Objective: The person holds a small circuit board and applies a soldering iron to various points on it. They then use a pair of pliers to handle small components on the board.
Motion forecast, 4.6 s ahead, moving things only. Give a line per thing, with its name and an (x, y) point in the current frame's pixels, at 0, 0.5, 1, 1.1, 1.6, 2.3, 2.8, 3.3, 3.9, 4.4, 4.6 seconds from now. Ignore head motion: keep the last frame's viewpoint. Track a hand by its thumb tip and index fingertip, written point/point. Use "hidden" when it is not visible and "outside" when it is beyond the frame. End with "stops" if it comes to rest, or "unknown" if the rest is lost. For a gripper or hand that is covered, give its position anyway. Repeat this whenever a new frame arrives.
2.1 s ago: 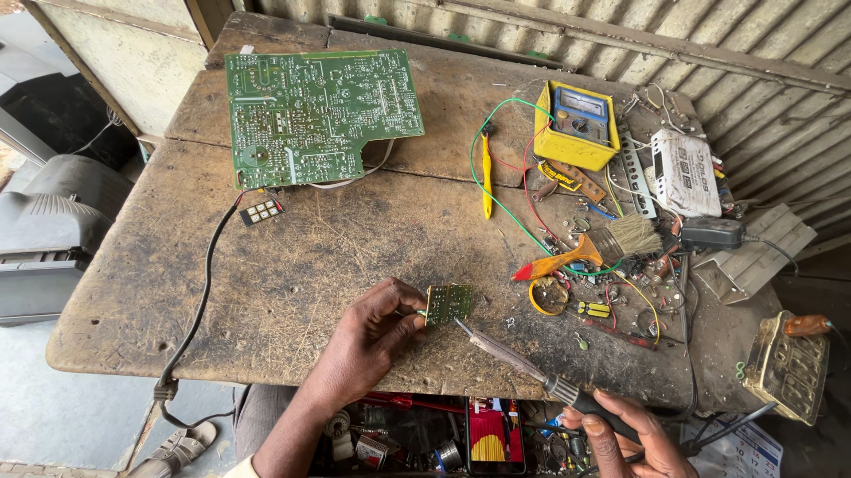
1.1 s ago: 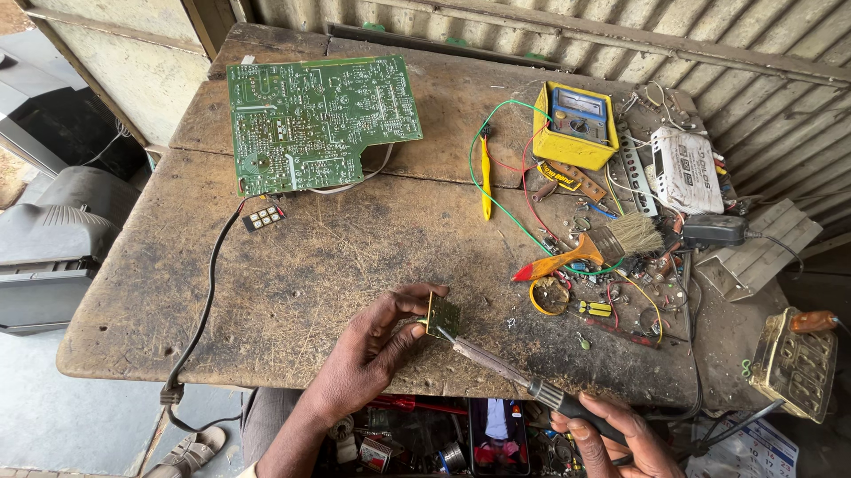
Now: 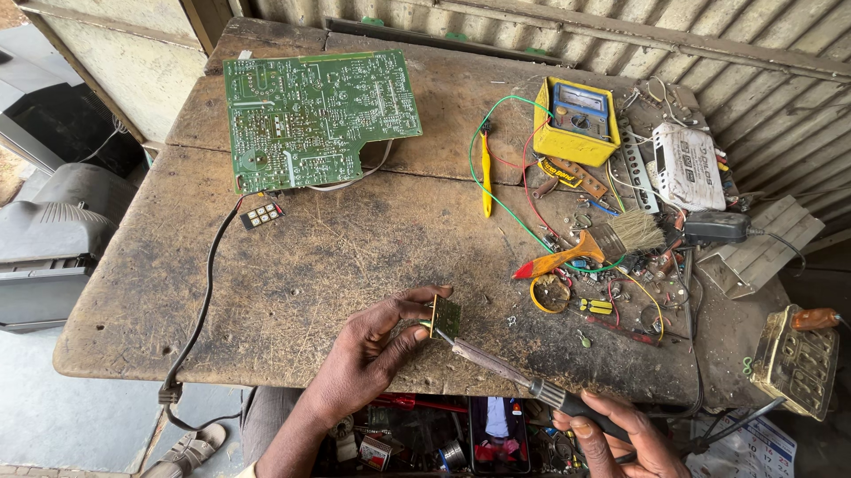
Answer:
black-handled soldering iron: (545, 390) (547, 402) (548, 405) (548, 406) (549, 402) (553, 399) (665, 355) (647, 345) (648, 348) (638, 375) (638, 372)
left hand: (426, 333)/(438, 320) (428, 342)/(437, 329) (430, 348)/(435, 336) (429, 347)/(435, 338) (429, 346)/(436, 335) (429, 340)/(436, 336) (423, 338)/(434, 325) (421, 335)/(434, 320) stops
right hand: (587, 425)/(589, 395) (592, 433)/(602, 404) (591, 438)/(608, 409) (593, 435)/(606, 404) (590, 433)/(604, 404) (592, 426)/(607, 405) (699, 386)/(712, 369) (677, 369)/(690, 355) (681, 375)/(694, 360) (677, 409)/(686, 389) (678, 408)/(687, 384)

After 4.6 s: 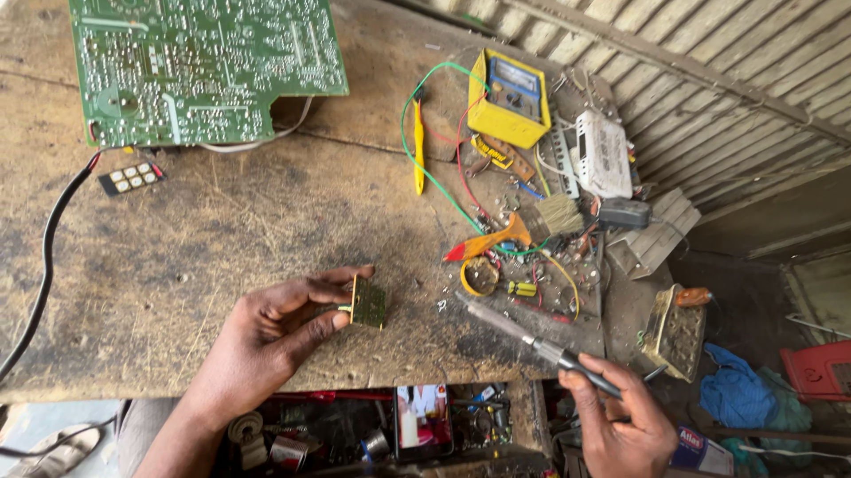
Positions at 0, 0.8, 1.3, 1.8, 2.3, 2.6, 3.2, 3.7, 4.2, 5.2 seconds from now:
black-handled soldering iron: (547, 349) (550, 346) (559, 349) (556, 346) (562, 346) (561, 347) (541, 342) (532, 341) (531, 342) (527, 332)
right hand: (578, 379)/(586, 357) (583, 376)/(594, 355) (591, 375)/(603, 356) (592, 372)/(604, 352) (596, 373)/(608, 353) (595, 376)/(606, 354) (569, 368)/(580, 347) (560, 365)/(573, 345) (558, 367)/(565, 348) (555, 362)/(552, 331)

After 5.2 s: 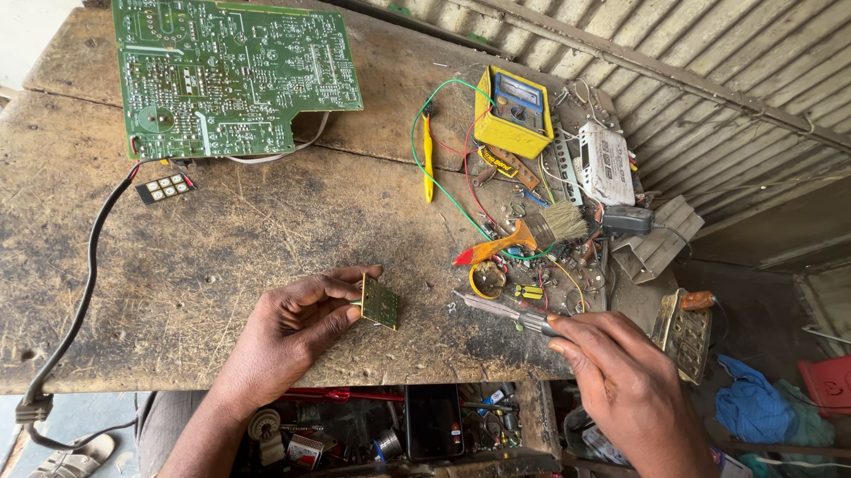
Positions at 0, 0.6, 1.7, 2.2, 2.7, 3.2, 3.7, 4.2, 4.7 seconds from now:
black-handled soldering iron: (535, 323) (542, 323) (539, 318) (541, 316) (540, 308) (544, 301) (542, 310) (557, 311) (603, 324)
right hand: (562, 350)/(558, 321) (569, 347)/(572, 321) (564, 340)/(568, 318) (565, 340)/(567, 315) (566, 333)/(563, 309) (567, 322)/(566, 296) (569, 330)/(572, 305) (588, 330)/(592, 304) (636, 346)/(641, 327)

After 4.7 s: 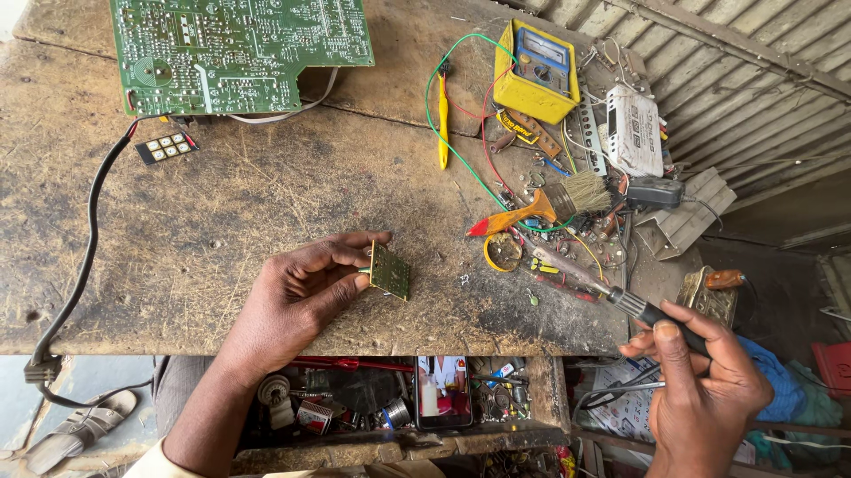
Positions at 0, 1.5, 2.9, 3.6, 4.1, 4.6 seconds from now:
small green circuit board: (390, 271) (405, 286) (404, 273) stops
black-handled soldering iron: (628, 303) (527, 326) (497, 332) (494, 336) (489, 339) (486, 336)
left hand: (364, 286)/(373, 273) (373, 294)/(379, 276) (377, 305)/(391, 254) (378, 305)/(392, 257) (378, 310)/(393, 258) (371, 307)/(392, 254)
right hand: (662, 327)/(669, 308) (565, 341)/(558, 321) (534, 344)/(525, 327) (527, 356)/(523, 335) (522, 359)/(518, 337) (514, 360)/(512, 335)

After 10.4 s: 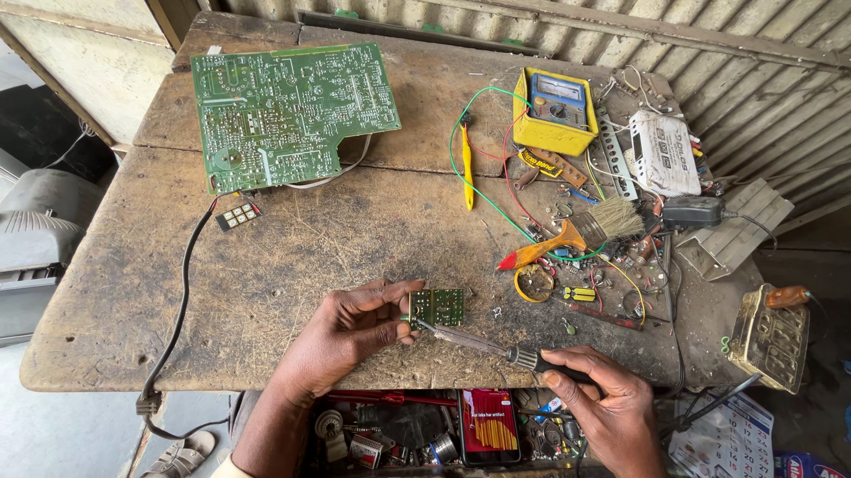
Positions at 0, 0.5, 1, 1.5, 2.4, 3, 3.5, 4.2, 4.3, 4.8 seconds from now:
small green circuit board: (436, 308) (438, 307) (422, 303) (426, 309) (408, 302) (411, 295) (411, 299) (411, 294) (409, 299) (413, 302)
black-handled soldering iron: (524, 357) (527, 356) (657, 355) (747, 318) (696, 315) stops
small yellow and black screwdriver: (578, 293) (578, 293) (578, 293) (578, 293) (578, 293) (531, 300) (475, 309) (477, 307) (475, 313) (470, 314)
left hand: (408, 335)/(424, 286) (412, 334)/(423, 285) (395, 320)/(396, 297) (402, 334)/(408, 296) (388, 324)/(390, 270) (388, 312)/(387, 266) (379, 302)/(389, 269) (392, 293)/(393, 269) (391, 289)/(394, 261) (395, 298)/(403, 268)
right hand: (552, 377)/(548, 353) (555, 378)/(552, 354) (680, 380)/(678, 354) (754, 332)/(772, 329) (580, 318)/(569, 282) (535, 302)/(538, 287) (463, 303)/(467, 283) (469, 301)/(472, 288) (470, 307)/(469, 291) (473, 308)/(461, 290)

